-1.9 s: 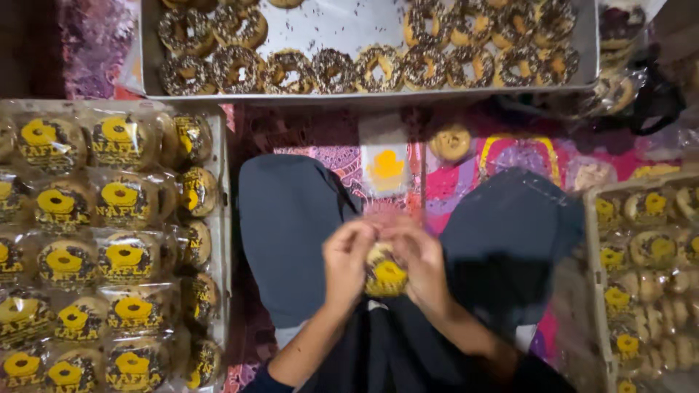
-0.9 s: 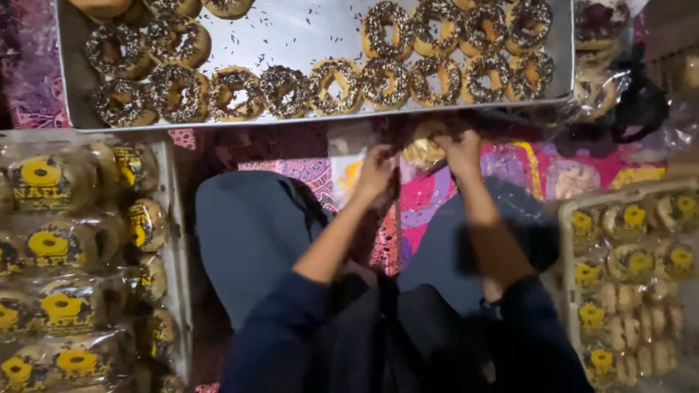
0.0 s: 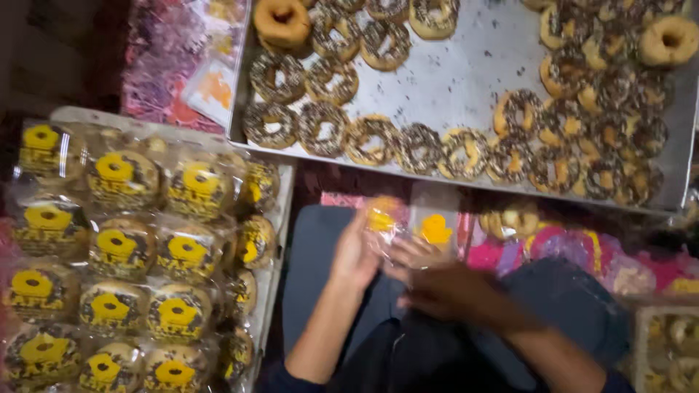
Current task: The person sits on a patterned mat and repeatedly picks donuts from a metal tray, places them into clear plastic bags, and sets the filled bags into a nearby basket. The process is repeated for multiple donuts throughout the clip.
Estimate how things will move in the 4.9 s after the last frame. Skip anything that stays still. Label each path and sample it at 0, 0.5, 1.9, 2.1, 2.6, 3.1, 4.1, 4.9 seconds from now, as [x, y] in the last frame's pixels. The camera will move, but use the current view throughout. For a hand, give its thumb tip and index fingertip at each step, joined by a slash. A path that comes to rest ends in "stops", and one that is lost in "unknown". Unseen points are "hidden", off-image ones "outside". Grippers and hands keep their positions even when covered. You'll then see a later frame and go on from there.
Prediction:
bagged donut: [513, 219] [513, 219] [513, 219] [513, 219] [513, 219] [513, 219] [515, 370] outside
chocolate sprinkle donut: hidden [432, 120] outside outside outside [312, 306] outside hidden
clear plastic bag with yellow logo: [384, 224] [346, 193] outside outside outside [314, 310] outside hidden
left hand: [358, 205]/[381, 198] [317, 185]/[347, 168] outside outside outside [300, 333]/[296, 325] [539, 363]/[543, 368] [504, 244]/[483, 231]
right hand: [403, 265]/[401, 229] [410, 150]/[486, 62] outside [596, 377]/[615, 336] [465, 392]/[450, 376] [340, 305]/[342, 303] outside/[675, 391] outside

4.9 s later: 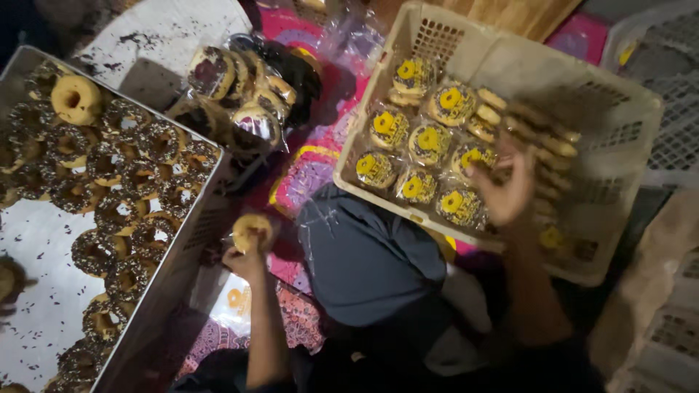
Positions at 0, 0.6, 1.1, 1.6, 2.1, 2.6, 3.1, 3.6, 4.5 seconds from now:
bagged donut: [252, 231] [524, 134] hidden hidden hidden hidden hidden hidden hidden
chocolate sprinkle donut: outside outside outside outside outside outside [192, 368] outside outside
clear plastic bag with yellow logo: hidden hidden [245, 302] [264, 293] outside outside [201, 347] [297, 380] outside
left hand: [258, 231]/[249, 236] [326, 330]/[349, 318] [236, 332]/[234, 331] [258, 306]/[226, 303] outside outside [182, 386]/[180, 364] outside outside
right hand: [460, 183]/[471, 160] [498, 174]/[509, 131] [314, 223]/[300, 202] [234, 300]/[244, 286] outside/[73, 387] outside outside outside outside

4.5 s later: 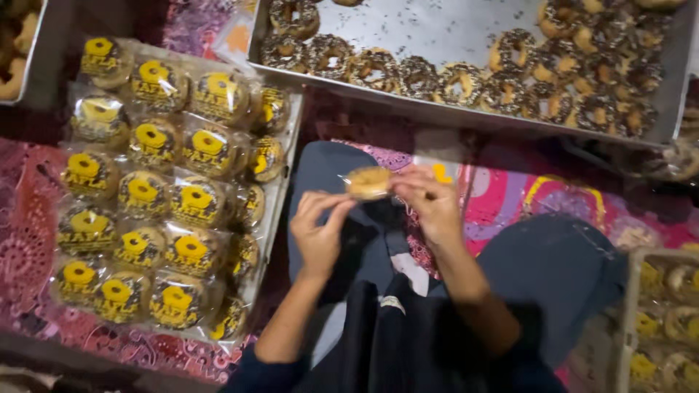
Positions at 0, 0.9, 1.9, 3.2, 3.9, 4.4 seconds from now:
chocolate sprinkle donut: [368, 182] [496, 180] stops
chocolate sprinkle donut: outside outside outside [477, 196] [481, 323] [473, 288]
clear plastic bag with yellow logo: [368, 183] [496, 180] stops
clear plastic bag with yellow logo: [440, 170] [435, 184] [352, 120] [473, 191] [489, 320] [474, 285]
left hand: [349, 207]/[344, 208] [423, 184]/[414, 159] [335, 121]/[357, 113] [492, 196]/[501, 178] [491, 294]/[506, 288] [472, 290]/[482, 289]
right hand: [400, 195]/[396, 191] [438, 158]/[441, 154] outside [519, 237]/[597, 222] [579, 264]/[589, 261] [535, 273]/[548, 237]

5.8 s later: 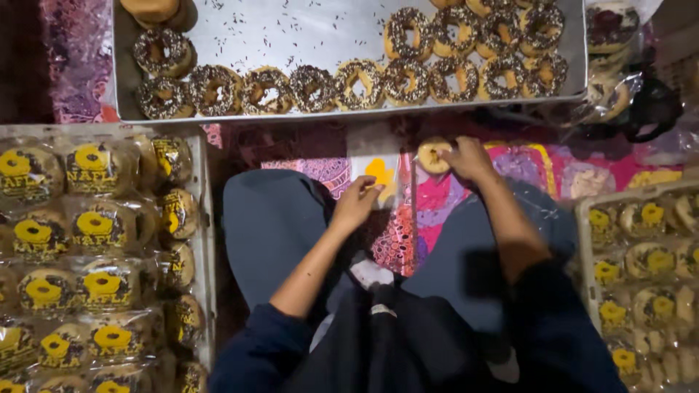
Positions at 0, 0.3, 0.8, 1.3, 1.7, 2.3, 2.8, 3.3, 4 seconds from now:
chocolate sprinkle donut: [164, 52] [164, 52] [164, 52] [164, 52] [162, 34] [304, 146] [376, 167] [443, 302] [381, 298]
clear plastic bag with yellow logo: [378, 175] [378, 175] [381, 182] [269, 165] [160, 175] [250, 151] [373, 180] [444, 301] [380, 297]
left hand: [379, 187]/[373, 178] [375, 180]/[357, 153] [372, 182]/[354, 152] [246, 161]/[263, 144] [117, 167]/[141, 143] [235, 149]/[255, 123] [384, 194]/[392, 180] [433, 275]/[438, 264] [355, 261]/[364, 253]
right hand: [442, 154]/[454, 145] [404, 153]/[405, 139] [355, 156]/[364, 151] [307, 217]/[287, 181] [170, 60]/[146, 6] [318, 189]/[348, 125] [424, 224]/[490, 174] [464, 285]/[462, 270] [386, 266]/[377, 252]

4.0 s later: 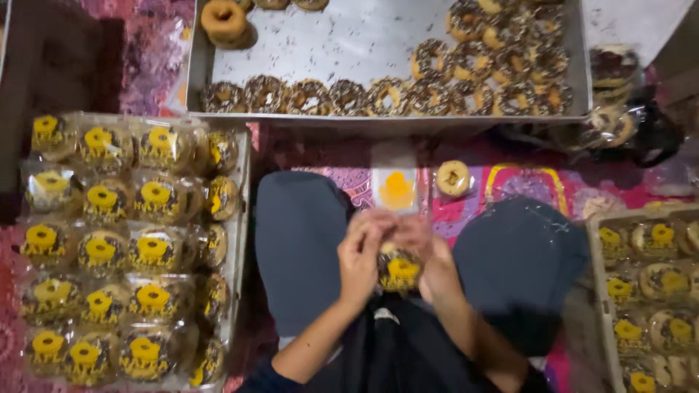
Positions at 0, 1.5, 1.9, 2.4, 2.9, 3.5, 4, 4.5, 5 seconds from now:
chocolate sprinkle donut: [399, 267] [473, 170] stops
orange-brown sprinkle donut: [223, 19] [223, 19] [223, 19] [223, 19] [237, 2] [396, 200] [416, 235] [446, 247] [449, 211]
clear plastic bag with yellow logo: [399, 264] [473, 169] stops
clear plastic bag with yellow logo: [394, 187] [394, 187] [394, 187] [402, 180] [314, 164] [337, 120] [399, 177] [431, 198] [457, 214]
left hand: [379, 221]/[388, 217] [401, 189]/[389, 166] [399, 193]/[389, 161] [393, 179]/[381, 157] [295, 162]/[313, 154] [311, 108]/[332, 100] [378, 166]/[396, 159] [433, 207]/[436, 188] [458, 218]/[460, 201]
right hand: [407, 232]/[399, 222] [393, 162]/[398, 153] [393, 165]/[398, 157] [417, 176]/[412, 178] [246, 22]/[241, 6] [408, 166]/[390, 163] [442, 218]/[419, 209] [473, 246]/[459, 223] [495, 251]/[544, 205]

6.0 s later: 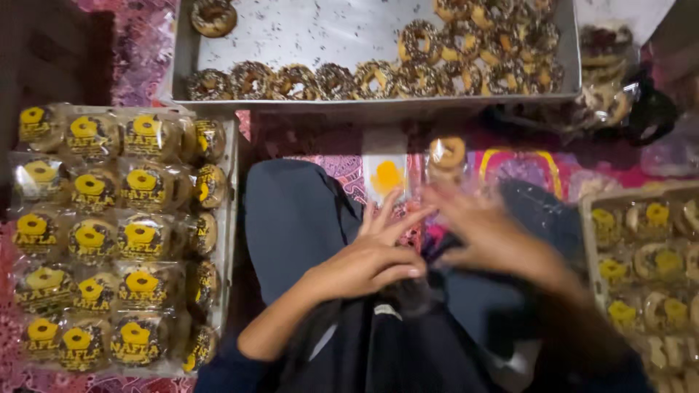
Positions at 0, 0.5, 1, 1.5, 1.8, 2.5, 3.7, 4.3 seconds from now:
chocolate sprinkle donut: [447, 153] [447, 153] [447, 153] [447, 153] [447, 153] [431, 152] hidden hidden
orange-brown sprinkle donut: [410, 286] [404, 262] [377, 252] [277, 206] [301, 222] [430, 144] hidden hidden
clear plastic bag with yellow logo: [410, 284] [400, 256] [373, 245] [275, 207] [299, 222] [436, 143] hidden hidden
left hand: [412, 271]/[409, 268] [368, 212]/[379, 209] [332, 209]/[333, 189] [265, 229]/[262, 229] [286, 232]/[283, 234] [425, 152]/[411, 143] [439, 151]/[419, 137] [429, 168]/[425, 167]
right hand: [454, 245]/[445, 196] [386, 248]/[387, 237] [372, 230]/[371, 228] [305, 211]/[304, 207] [319, 215]/[321, 219] [453, 147]/[457, 139] [677, 302]/[674, 309] [673, 313]/[676, 319]

